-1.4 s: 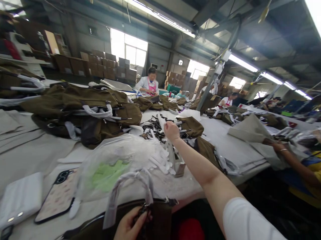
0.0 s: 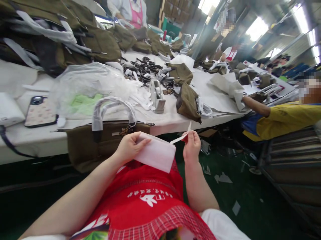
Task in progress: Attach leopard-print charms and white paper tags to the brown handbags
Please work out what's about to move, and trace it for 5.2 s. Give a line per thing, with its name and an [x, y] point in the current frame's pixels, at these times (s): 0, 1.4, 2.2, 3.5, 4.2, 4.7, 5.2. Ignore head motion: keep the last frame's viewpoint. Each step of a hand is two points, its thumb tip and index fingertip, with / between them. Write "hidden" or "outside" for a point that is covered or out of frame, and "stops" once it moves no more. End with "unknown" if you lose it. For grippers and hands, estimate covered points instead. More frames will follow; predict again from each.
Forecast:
white wrapping paper sheet: [155, 153] [136, 150] [85, 172] [124, 157] [129, 155] [127, 154] [124, 153]
leopard-print charm: [124, 132] [124, 132] [123, 136] [130, 134] [134, 137] [127, 138] [120, 139]
left hand: [150, 140]/[146, 144] [114, 148]/[135, 148] [62, 148]/[67, 150] [125, 133]/[128, 135] [132, 128]/[134, 131] unknown
right hand: [190, 132]/[186, 136] [154, 160]/[150, 161] [128, 136]/[134, 134] [132, 132]/[137, 137] [133, 146]/[138, 150] [143, 140]/[149, 143] [127, 130]/[134, 136]

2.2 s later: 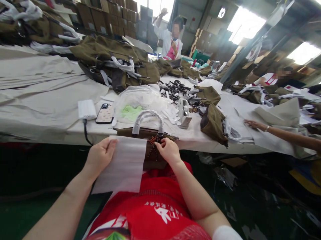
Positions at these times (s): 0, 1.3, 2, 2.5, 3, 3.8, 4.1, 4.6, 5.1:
white wrapping paper sheet: [123, 165] [151, 161] [154, 160] [153, 159] [152, 158] [146, 153] [147, 157] [144, 160] [146, 161]
leopard-print charm: [153, 142] [159, 142] [161, 145] [156, 145] [151, 144] hidden hidden hidden hidden
left hand: [116, 141]/[116, 144] [157, 140]/[157, 142] [161, 137]/[161, 140] unknown
right hand: [156, 143]/[161, 142] [161, 140]/[163, 145] [159, 153]/[160, 159] [168, 150]/[172, 154] [158, 137]/[163, 144] [159, 137]/[159, 139] [151, 136]/[154, 142] stops

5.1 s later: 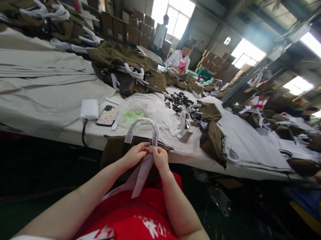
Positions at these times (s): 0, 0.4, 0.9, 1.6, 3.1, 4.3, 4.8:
white wrapping paper sheet: [142, 173] [144, 173] [140, 168] [141, 166] [140, 166] hidden hidden
left hand: [147, 155]/[151, 145] [154, 152]/[152, 156] [153, 152]/[151, 154] [153, 153]/[151, 153] [148, 155]/[148, 157] unknown
right hand: [153, 147]/[152, 154] [155, 146]/[154, 155] [181, 134]/[179, 136] [191, 133]/[189, 137] [150, 158]/[149, 160] unknown

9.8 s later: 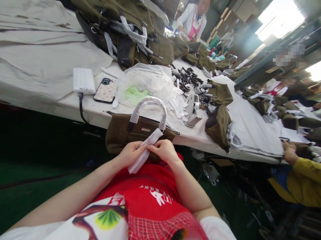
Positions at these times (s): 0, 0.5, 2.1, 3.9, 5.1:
left hand: [149, 146]/[149, 151] [146, 144]/[145, 152] [134, 158]/[139, 150] [146, 162]/[144, 162] [143, 162]/[142, 162]
right hand: [147, 147]/[156, 154] [147, 154]/[146, 157] [143, 146]/[139, 153] [195, 127]/[194, 129] [142, 159]/[146, 163]

